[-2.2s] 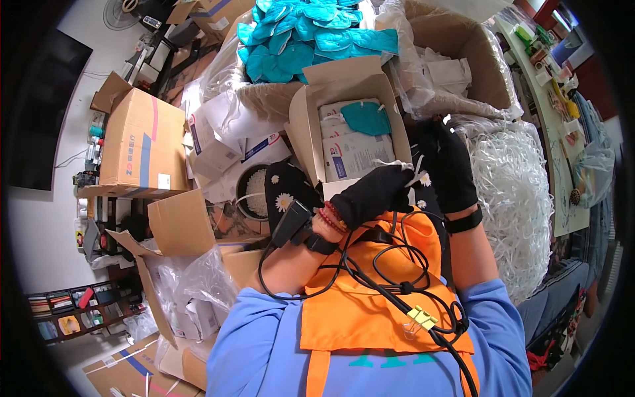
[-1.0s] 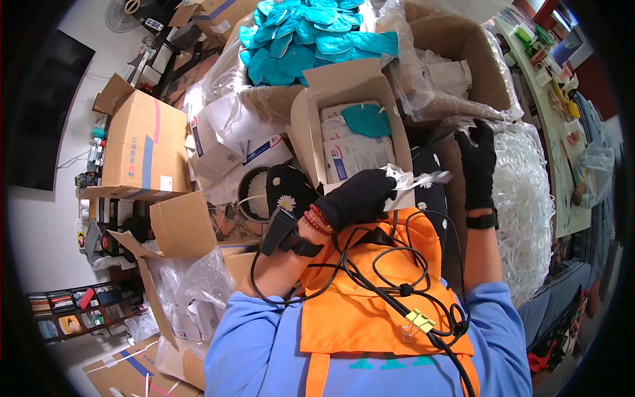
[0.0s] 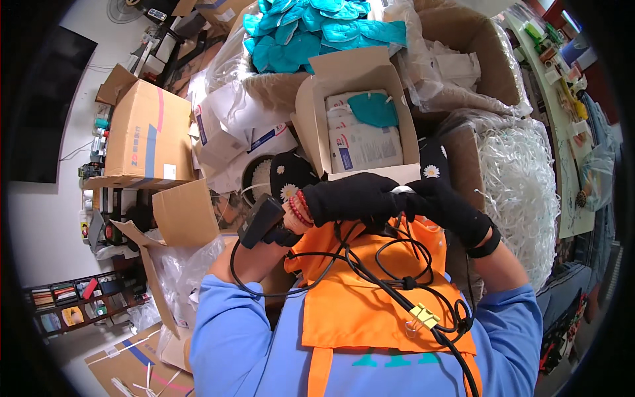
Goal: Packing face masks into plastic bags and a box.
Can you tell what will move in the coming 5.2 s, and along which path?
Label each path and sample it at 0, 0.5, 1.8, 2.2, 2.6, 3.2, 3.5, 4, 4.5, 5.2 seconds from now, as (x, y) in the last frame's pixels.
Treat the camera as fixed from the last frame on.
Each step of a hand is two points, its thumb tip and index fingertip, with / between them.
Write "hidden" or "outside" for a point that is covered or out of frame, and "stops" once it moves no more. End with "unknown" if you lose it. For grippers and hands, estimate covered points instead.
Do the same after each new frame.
bunch of white strips: (401, 190) (438, 281) hidden hidden hidden hidden hidden hidden hidden hidden
plastic mask bag: (365, 148) (365, 148) (365, 148) (365, 148) (372, 143) (366, 121) (370, 135) (364, 144) (369, 153) (359, 146)
teal face mask: hidden hidden hidden hidden hidden hidden hidden (374, 155) (371, 158) (367, 134)
left hand: (400, 206)/(395, 206) (403, 233)/(407, 244) (253, 179)/(250, 176) (324, 128)/(320, 125) (362, 165)/(367, 142) (343, 135)/(345, 126) (355, 139)/(357, 131) (339, 174)/(347, 124) (361, 129)/(359, 127) (345, 112)/(339, 111)
right hand: (403, 200)/(395, 201) (420, 289)/(401, 279) (553, 191)/(562, 186) (528, 145)/(523, 134) (370, 194)/(372, 183) (375, 196)/(375, 179) (387, 143)/(387, 125) (384, 128)/(385, 126) (371, 135)/(372, 133) (377, 153)/(378, 148)

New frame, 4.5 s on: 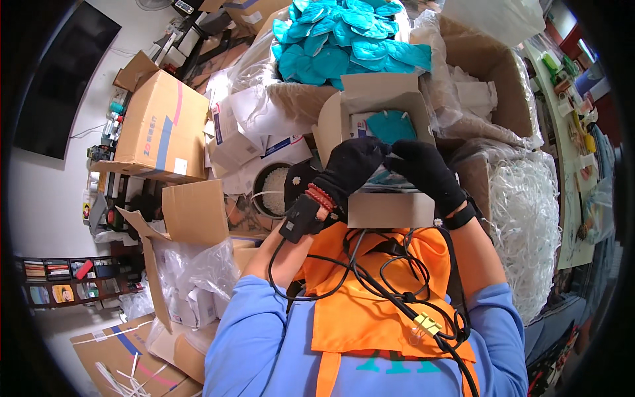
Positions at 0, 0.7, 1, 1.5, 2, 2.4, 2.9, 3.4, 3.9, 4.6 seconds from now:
plastic mask bag: (387, 174) (377, 165) (379, 134) (383, 125) stops
plastic mask bag: hidden hidden (377, 179) (375, 174) (379, 168) (386, 173) (379, 165) (402, 170) (414, 182) (401, 132)
teal face mask: hidden hidden (383, 181) (379, 176) (385, 171) (386, 174) (387, 174) (387, 174) (410, 177) (401, 135)
teal face mask: (389, 179) (387, 155) (386, 145) (385, 128) stops
left hand: (383, 150)/(380, 148) (367, 130)/(361, 128) (371, 153)/(368, 130) (352, 169)/(357, 150) (362, 158)/(362, 141) (381, 138)/(378, 137) (383, 137)/(380, 138) (378, 141)/(377, 138) (400, 171)/(400, 154) (366, 146)/(358, 117)
right hand: (392, 157)/(393, 155) (397, 175)/(399, 171) (395, 141)/(393, 129) (380, 172)/(375, 146) (396, 152)/(395, 148) (392, 154)/(394, 146) (383, 175)/(385, 174) (393, 211)/(390, 201) (411, 147)/(417, 134) (436, 160)/(437, 154)

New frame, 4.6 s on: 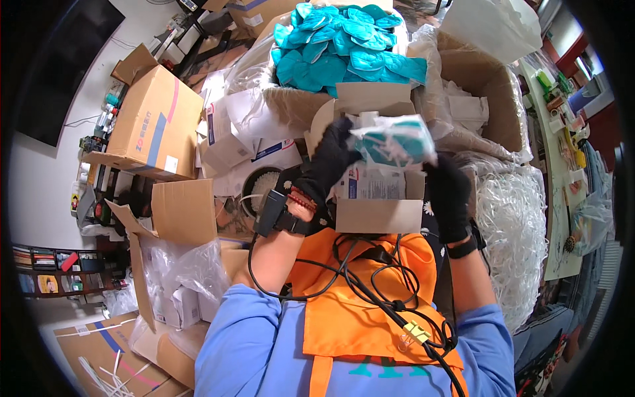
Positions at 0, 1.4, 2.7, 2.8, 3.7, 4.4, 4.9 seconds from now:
plastic mask bag: (375, 134) (375, 134) (375, 134) (375, 134) (375, 134) (390, 154) (411, 135)
plastic mask bag: (393, 141) (415, 152) (417, 162) (417, 163) (498, 109) hidden hidden
teal face mask: (393, 144) (413, 149) (415, 159) (415, 159) (373, 168) (370, 186) (370, 186)
teal face mask: (377, 137) (377, 137) (377, 137) (377, 137) (377, 137) (390, 151) (403, 138)
left hand: (358, 153)/(351, 125) (391, 155)/(395, 147) (400, 161)/(397, 148) (399, 161)/(395, 149) (366, 178)/(372, 172) (384, 139)/(384, 136) (380, 140)/(380, 133)
right hand: (426, 170)/(427, 164) (451, 179)/(448, 174) (449, 178)/(446, 167) (449, 177)/(447, 166) (516, 134)/(514, 133) (438, 150)/(439, 139) (443, 152)/(445, 142)

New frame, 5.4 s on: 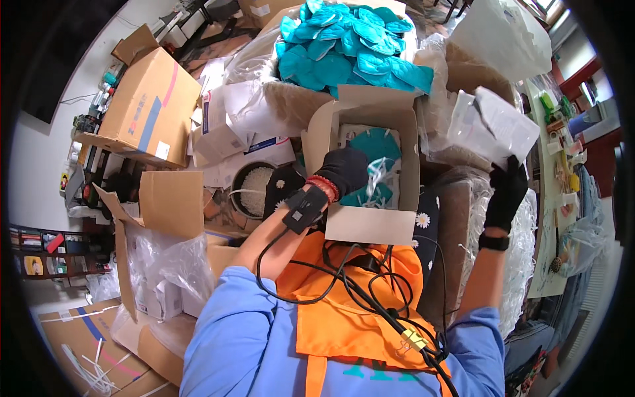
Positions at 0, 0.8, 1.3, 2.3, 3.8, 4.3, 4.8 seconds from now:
plastic mask bag: hidden (374, 138) (383, 154) (380, 237) (393, 157) (385, 156) (391, 174)
teal face mask: hidden hidden (389, 156) (384, 236) (397, 159) (390, 160) (375, 179)
left hand: (362, 172)/(358, 167) (352, 142)/(350, 133) (363, 164)/(363, 160) (374, 190)/(376, 184) (380, 160)/(384, 152) (369, 175)/(377, 164) (346, 128)/(345, 112)
right hand: (509, 159)/(504, 155) (399, 187)/(397, 175) (435, 172)/(434, 160) (379, 203)/(382, 195) (414, 198)/(416, 181) (419, 186)/(411, 182) (426, 190)/(427, 187)

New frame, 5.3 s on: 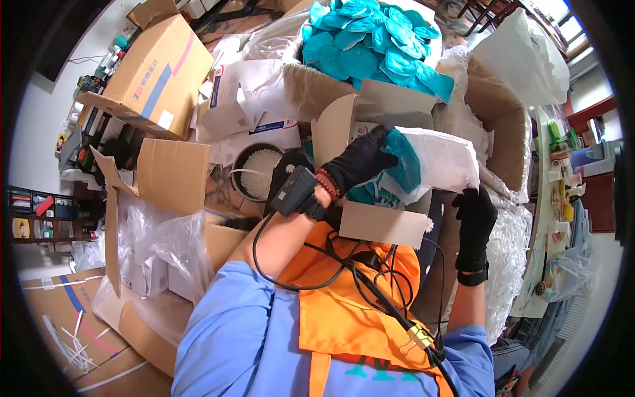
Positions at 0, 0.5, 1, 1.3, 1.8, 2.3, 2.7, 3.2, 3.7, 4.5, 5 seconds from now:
plastic mask bag: (437, 162) (468, 158) (496, 154) (516, 148) hidden hidden hidden hidden hidden hidden hidden
plastic mask bag: (388, 142) (388, 142) (388, 142) (397, 135) (400, 144) (437, 187) (406, 223) (402, 248) (396, 231) (421, 210) (422, 162)
teal face mask: (401, 162) (402, 159) (390, 156) (385, 156) (385, 156) hidden hidden hidden hidden hidden hidden
teal face mask: hidden hidden hidden hidden hidden (420, 199) (398, 227) (391, 246) (399, 232) (409, 210) (419, 163)
left hand: (390, 156)/(393, 135) (410, 164)/(409, 137) (386, 163)/(385, 158) (372, 128)/(369, 127) (368, 145)/(371, 138) (379, 190)/(386, 187) (386, 168)/(376, 152) (397, 195)/(391, 192) (408, 186)/(412, 179) (416, 197)/(421, 177) (400, 158)/(403, 156)
right hand: (468, 194)/(464, 190) (485, 189)/(477, 190) (488, 192)/(495, 184) (505, 171)/(509, 164) (478, 176)/(474, 168) (432, 158)/(435, 138) (400, 192)/(400, 183) (394, 210)/(395, 208) (409, 222)/(407, 216) (425, 177)/(430, 167) (434, 195)/(432, 192)

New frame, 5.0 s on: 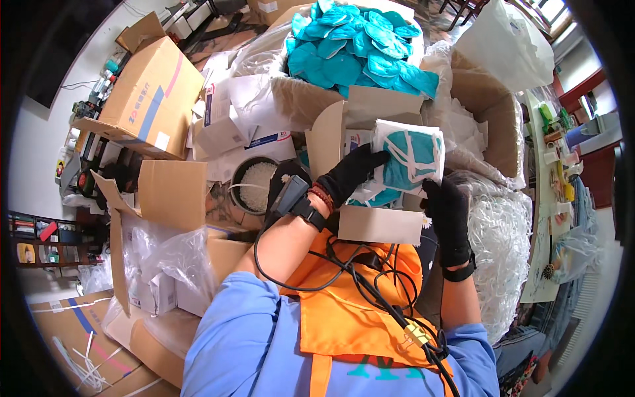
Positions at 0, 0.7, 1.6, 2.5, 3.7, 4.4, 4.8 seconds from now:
plastic mask bag: (407, 157) (399, 172) (429, 152) (485, 130) hidden hidden hidden
bagged teal mask: hidden hidden hidden (381, 142) (398, 161) (389, 216) (380, 192)
teal face mask: (409, 159) (383, 179) (386, 174) (361, 184) hidden hidden hidden
left hand: (389, 156)/(392, 154) (353, 134)/(350, 119) (388, 165)/(382, 147) (365, 142)/(363, 140) (363, 172)/(372, 166) (384, 169)/(379, 167) (374, 166)/(371, 163)
right hand: (425, 188)/(423, 186) (436, 189)/(432, 188) (462, 185)/(460, 178) (488, 176)/(489, 174) (433, 141)/(438, 123) (391, 180)/(390, 176) (387, 208)/(390, 207)

